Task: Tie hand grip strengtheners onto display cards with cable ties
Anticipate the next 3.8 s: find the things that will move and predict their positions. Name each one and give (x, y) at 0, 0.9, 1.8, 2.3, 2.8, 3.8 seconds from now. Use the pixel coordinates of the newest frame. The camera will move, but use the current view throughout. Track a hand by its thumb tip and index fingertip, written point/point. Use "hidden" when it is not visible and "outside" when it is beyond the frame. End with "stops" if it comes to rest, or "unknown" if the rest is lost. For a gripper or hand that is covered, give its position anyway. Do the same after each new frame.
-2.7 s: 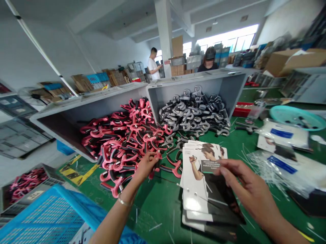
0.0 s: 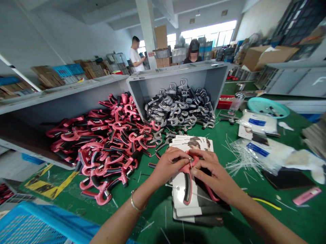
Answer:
pink and black hand grip strengthener: (194, 176) (195, 171) (188, 171) (190, 174) (190, 172) (192, 166)
printed display card: (196, 178) (197, 174) (189, 178) (189, 179) (190, 178) (191, 177)
white cable tie: (200, 197) (200, 197) (176, 190) (187, 187) stops
left hand: (190, 160)/(192, 161) (194, 164)/(194, 167) (168, 189)/(174, 185) (185, 187)/(188, 186) (185, 185)/(186, 186) (187, 192)/(188, 189)
right hand: (193, 170)/(193, 174) (196, 161)/(194, 158) (190, 189)/(189, 190) (195, 187)/(192, 187) (192, 187)/(193, 189) (192, 185)/(193, 189)

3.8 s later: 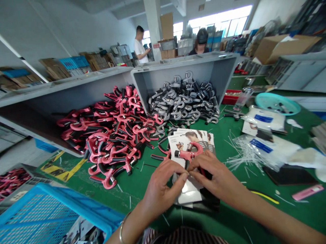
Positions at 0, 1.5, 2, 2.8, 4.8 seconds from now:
pink and black hand grip strengthener: (193, 156) (186, 146) (188, 139) (187, 139) (152, 191)
printed display card: (191, 165) (192, 150) (188, 142) (187, 143) (151, 192)
yellow-handled cutting pliers: (260, 197) hidden (212, 136) (201, 133) (248, 211)
left hand: (186, 178)/(187, 176) (173, 139)/(169, 148) (177, 138)/(174, 142) (176, 138)/(174, 143) (130, 181)/(128, 177)

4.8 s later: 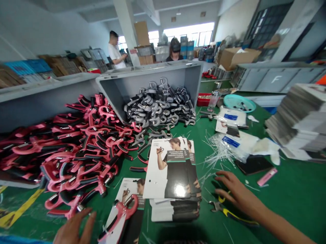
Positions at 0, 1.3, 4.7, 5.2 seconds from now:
printed display card: (167, 168) (165, 169) (142, 160) (142, 161)
white cable tie: hidden (187, 135) (150, 152) (150, 153)
left hand: (101, 205)/(99, 200) (157, 155)/(152, 144) unknown
right hand: (217, 188)/(213, 180) (173, 141)/(170, 144) (153, 153)/(148, 154) (152, 155)/(149, 156)

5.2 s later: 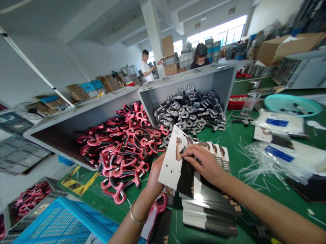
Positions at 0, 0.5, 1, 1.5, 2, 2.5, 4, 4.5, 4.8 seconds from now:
printed display card: (178, 163) (180, 164) (199, 166) (211, 165) (210, 164) (210, 165) (182, 171) (186, 175) (197, 173)
white cable tie: (184, 156) (185, 159) (203, 170) (217, 168) (215, 168) (216, 169) hidden hidden hidden
white cable tie: hidden hidden hidden hidden hidden (270, 190) (194, 139) (183, 151) (190, 143)
left hand: (176, 161)/(174, 158) (170, 155)/(172, 148) (192, 165)/(188, 156) (205, 165)/(199, 156) (204, 164)/(197, 154) (207, 165)/(198, 155) (164, 154)/(168, 156) (171, 151)/(174, 155) (165, 148)/(175, 152)
right hand: (186, 158)/(183, 158) (185, 162)/(183, 163) (247, 181)/(247, 183) (240, 201)/(239, 205) (249, 195)/(251, 198) (265, 176)/(258, 174) (180, 144)/(181, 149) (177, 152)/(176, 153) (181, 151)/(182, 153)

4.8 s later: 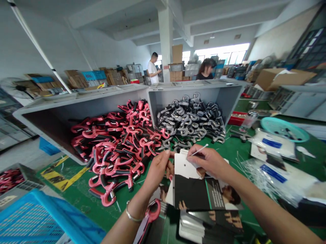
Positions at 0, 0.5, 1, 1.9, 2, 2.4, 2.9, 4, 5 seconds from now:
printed display card: (203, 183) (209, 189) (200, 189) (197, 192) (196, 192) (194, 195) (187, 172) (209, 183) (220, 190)
white cable tie: hidden hidden hidden hidden hidden hidden (197, 167) (216, 172) hidden
white cable tie: (199, 150) (198, 156) (186, 155) (184, 165) (183, 165) (181, 169) (181, 189) (209, 198) (225, 201)
left hand: (173, 152)/(180, 158) (173, 181)/(183, 181) (176, 172)/(181, 166) (176, 174)/(176, 171) (177, 174)/(176, 169) (167, 162)/(167, 156) (174, 172)/(169, 166) (199, 192)/(185, 171) (210, 148)/(205, 142)
right hand: (188, 158)/(189, 160) (195, 159)/(194, 160) (183, 158)/(181, 159) (180, 167)/(180, 166) (180, 168)/(179, 166) (179, 172)/(179, 172) (239, 155)/(234, 153) (208, 151)/(207, 146) (224, 159)/(220, 139)

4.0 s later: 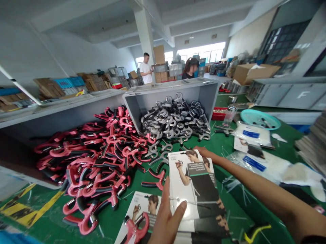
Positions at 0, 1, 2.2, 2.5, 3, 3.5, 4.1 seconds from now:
printed display card: (195, 186) (197, 203) stops
grey and black hand grip strengthener: hidden (181, 173) (198, 191) (197, 188) (196, 189) (197, 187) (193, 189)
white cable tie: (199, 176) hidden (194, 177) (192, 175) (192, 175) (192, 172) hidden
white cable tie: (196, 203) (202, 213) (202, 213) (202, 213) (202, 213) (202, 213) hidden
left hand: (183, 201)/(170, 179) (180, 158)/(177, 150) (191, 175)/(195, 171) (192, 175)/(193, 175) (191, 174)/(194, 175) (190, 171)/(191, 173) (187, 213)/(178, 193)
right hand: (193, 151)/(192, 147) (201, 164)/(193, 145) (196, 184)/(197, 187) (196, 175)/(195, 181) (196, 184)/(198, 189) (196, 175)/(193, 174) (202, 203)/(198, 201)

